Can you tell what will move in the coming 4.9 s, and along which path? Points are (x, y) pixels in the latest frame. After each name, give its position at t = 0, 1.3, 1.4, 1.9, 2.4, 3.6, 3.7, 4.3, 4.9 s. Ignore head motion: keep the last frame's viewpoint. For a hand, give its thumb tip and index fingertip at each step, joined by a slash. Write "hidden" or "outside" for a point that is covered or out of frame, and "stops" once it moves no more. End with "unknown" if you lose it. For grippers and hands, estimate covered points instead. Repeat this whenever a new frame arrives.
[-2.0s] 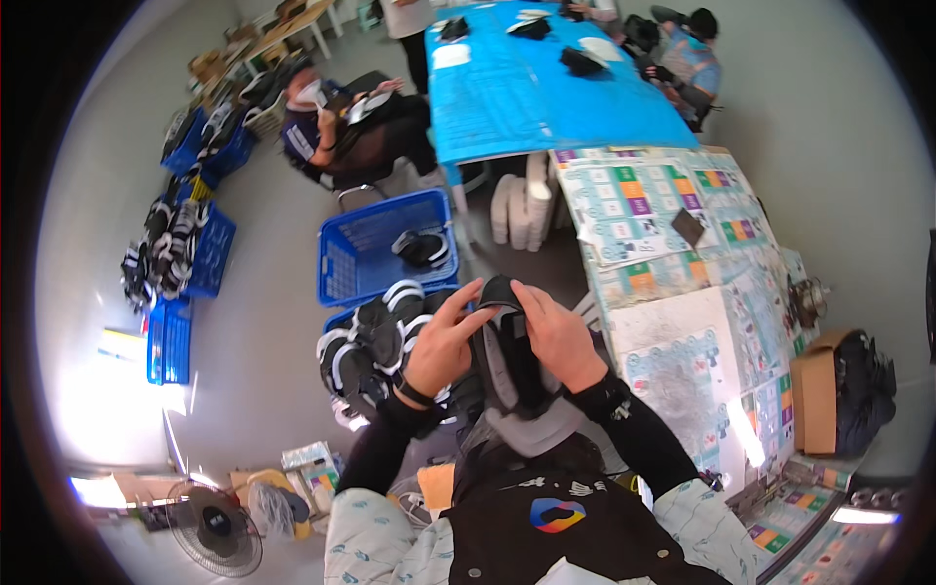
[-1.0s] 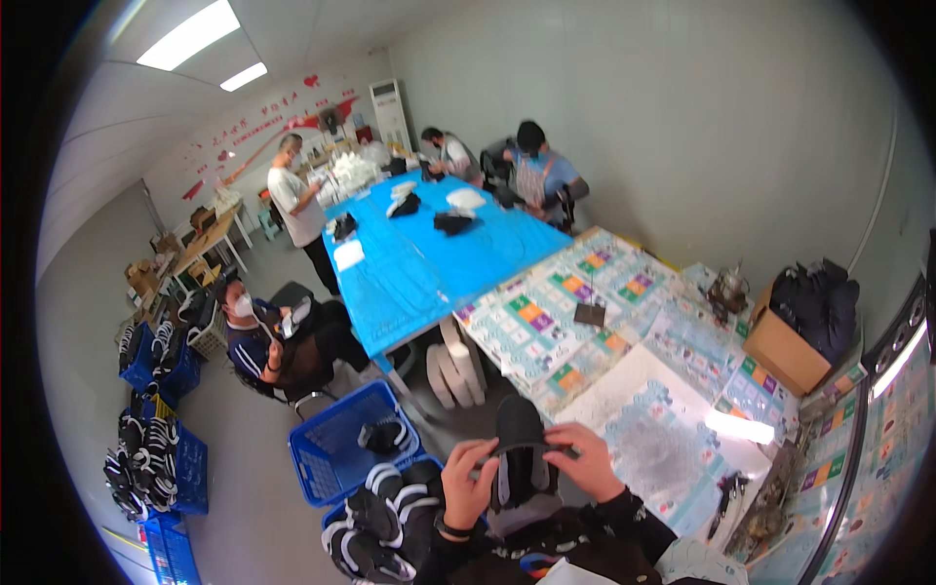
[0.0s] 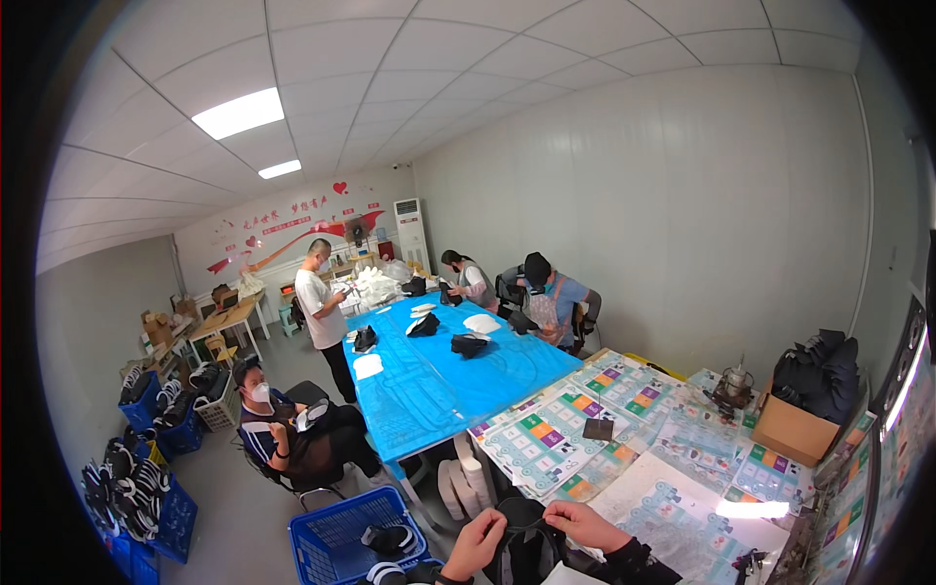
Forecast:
black and grey shoe upper: (524, 541) (488, 567) (489, 568) (493, 565) (494, 564) (498, 570) stops
left hand: (505, 528)/(508, 514) (461, 540)/(462, 541) (461, 541)/(463, 541) (467, 538)/(468, 539) (470, 538)/(471, 540) (477, 544)/(478, 545) stops
right hand: (544, 520)/(543, 524) (590, 470)/(583, 437) (590, 469)/(583, 437) (598, 467)/(591, 440) (603, 468)/(602, 437) (615, 466)/(615, 439) (615, 466)/(613, 443) (620, 461)/(627, 428) (625, 464)/(628, 437)

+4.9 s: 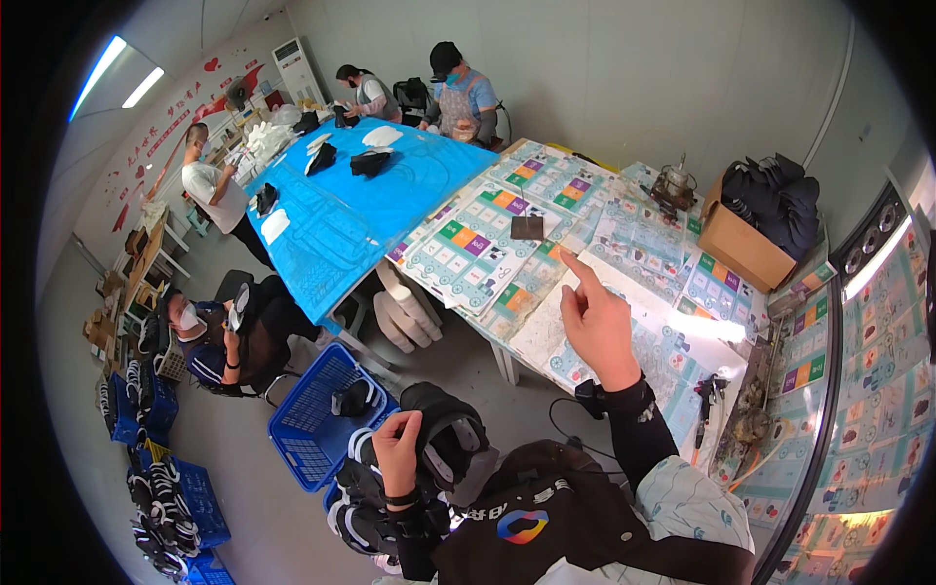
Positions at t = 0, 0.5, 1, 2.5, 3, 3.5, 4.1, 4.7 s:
black and grey shoe upper: (449, 437) (449, 437) (447, 439) (455, 437) (453, 438) (453, 441) (455, 438) (470, 422)
left hand: (417, 413)/(419, 413) (418, 413)/(420, 412) (417, 413)/(419, 415) (427, 412)/(428, 412) (424, 415)/(426, 414) (424, 415)/(426, 415) (425, 414)/(427, 414) (451, 386)/(453, 386)
right hand: (568, 290)/(568, 254) (584, 279)/(594, 237) (569, 277)/(572, 234) (563, 269)/(567, 234) (532, 317)/(514, 275) (545, 304)/(514, 257) (523, 345)/(479, 328) (498, 411)/(475, 366)

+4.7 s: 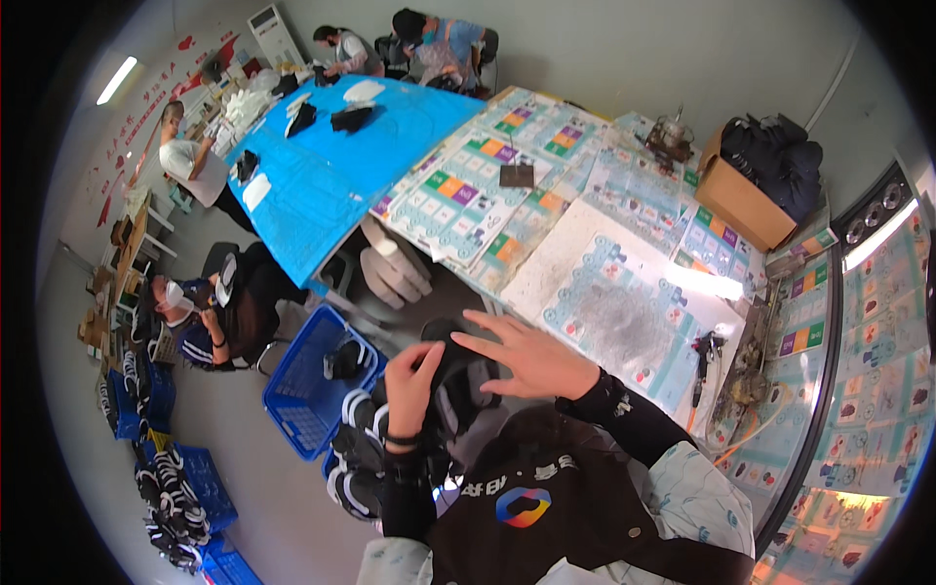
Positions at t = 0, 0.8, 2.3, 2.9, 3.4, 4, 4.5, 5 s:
black and grey shoe upper: (461, 383) (569, 326) (534, 281) (523, 290) (516, 320) (511, 327) (488, 342) (506, 320)
left hand: (439, 346)/(441, 345) (516, 302)/(529, 299) (359, 362)/(234, 344) (473, 321)/(421, 288) (451, 321)/(449, 320) (449, 329)/(447, 326) (448, 338)/(445, 334) (474, 304)/(472, 299)
right hand: (490, 371)/(463, 323) (618, 315)/(613, 318) (572, 294)/(569, 291) (563, 295)/(559, 294) (569, 311)/(565, 308) (560, 322)/(559, 317) (592, 387)/(543, 275) (636, 326)/(641, 319)

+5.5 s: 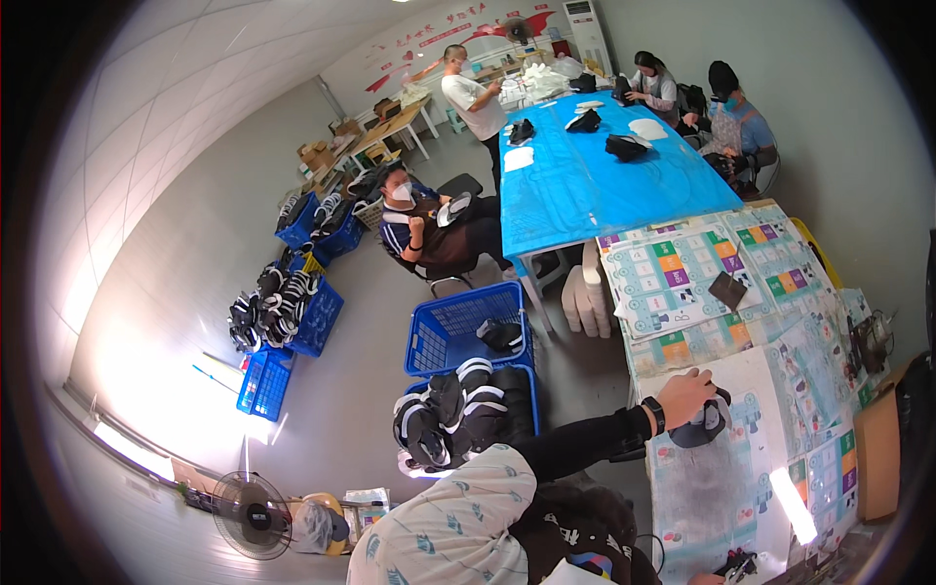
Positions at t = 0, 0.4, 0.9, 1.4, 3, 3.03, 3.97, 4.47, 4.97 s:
black and grey shoe upper: (699, 415) (723, 427) (731, 419) (728, 439) (720, 435) (720, 434) (727, 437) (712, 429) (601, 302)
black and red spray gun with hose: (737, 563) (737, 563) (748, 575) (716, 492) (719, 478) (716, 478) (728, 485) (740, 542) (719, 582)
left hand: (697, 397)/(705, 390) (721, 413)/(730, 406) (720, 397)/(726, 394) (734, 428)/(736, 422) (712, 429)/(720, 420) (712, 429)/(721, 420) (728, 431)/(733, 424) (690, 426)/(698, 416) (562, 325)/(560, 327)
right hand: (710, 565)/(725, 571) (720, 562)/(736, 573) (729, 563)/(738, 562) (695, 499)/(700, 490) (697, 487)/(700, 477) (695, 487)/(697, 477) (704, 496)/(709, 491) (723, 547)/(735, 540) (725, 528)/(735, 522)

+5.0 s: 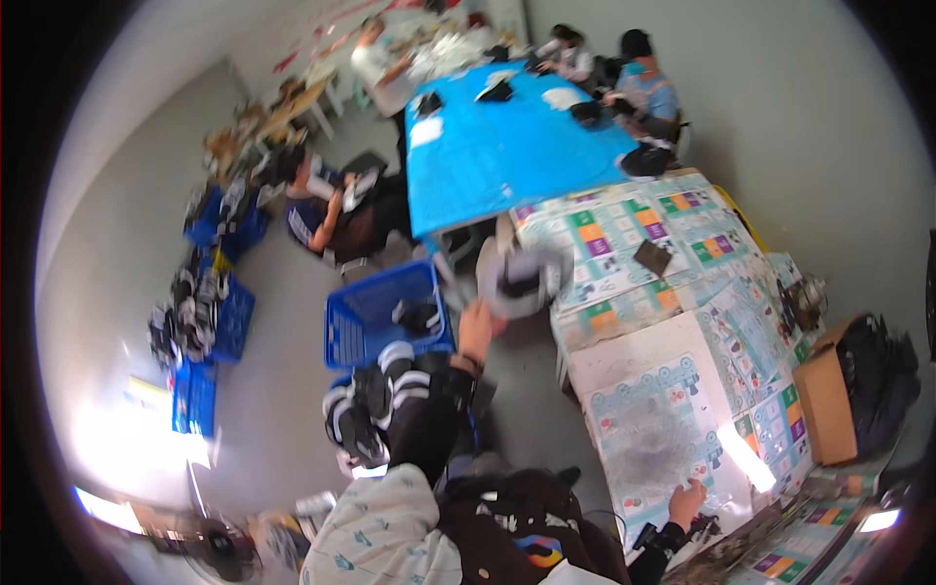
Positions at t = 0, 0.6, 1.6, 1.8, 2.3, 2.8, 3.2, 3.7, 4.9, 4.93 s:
black and grey shoe upper: (522, 276) (458, 110) stops
black and grey shoe upper: (355, 424) (355, 424) (340, 414) (359, 394) (563, 363) (514, 387) (508, 404) (510, 409) (488, 391) (488, 392)
left hand: (483, 304)/(481, 306) (414, 437)/(405, 442) (353, 432)/(355, 439) (355, 418)/(355, 422) (460, 366)/(468, 355) (511, 366)/(519, 345) (497, 380)/(509, 367) (497, 383)/(503, 379) (450, 336)/(467, 329) (453, 342)/(470, 338)
right hand: (681, 483)/(689, 476) (632, 427)/(636, 415) (564, 414)/(564, 405) (536, 398)/(534, 392) (588, 359)/(587, 344) (537, 363)/(529, 345) (525, 394)/(534, 391) (524, 407)/(530, 405) (566, 368)/(564, 348) (571, 369)/(572, 353)

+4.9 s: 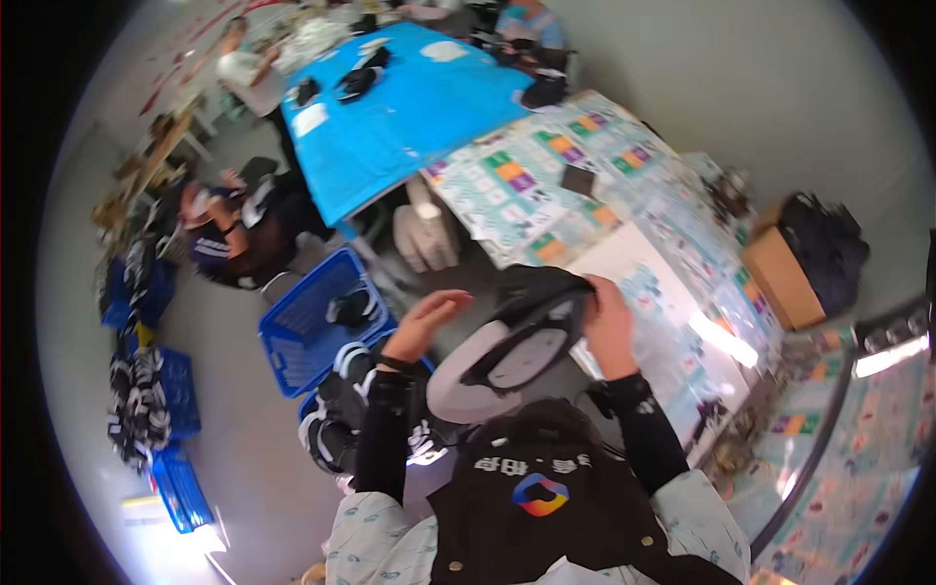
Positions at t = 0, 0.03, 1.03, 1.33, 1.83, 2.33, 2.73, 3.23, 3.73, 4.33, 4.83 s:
black and grey shoe upper: (515, 341) (512, 343) (551, 320) (584, 304) (558, 310) (623, 314) (664, 327) (643, 317) (657, 314) (672, 326) (674, 328)
black and red spray gun with hose: (709, 414) (709, 414) (709, 414) (709, 414) (709, 414) (709, 414) (709, 414) (709, 414) (709, 414) (709, 425) (666, 376)
left hand: (459, 296)/(472, 285) (463, 302)/(477, 294) (486, 310)/(487, 302) (400, 321)/(412, 336) (501, 311)/(503, 310) (604, 289)/(595, 285) (648, 300)/(632, 301) (636, 290)/(624, 292) (653, 295)/(642, 292) (671, 321)/(660, 319) (671, 329)/(663, 325)
right hand: (588, 295)/(583, 276) (591, 295)/(589, 280) (602, 322)/(606, 319) (622, 331)/(625, 320) (612, 334)/(617, 329) (645, 360)/(652, 344) (832, 312)/(867, 303) (824, 367)/(818, 378) (688, 405)/(694, 396) (702, 428)/(712, 431) (665, 386)/(663, 380)

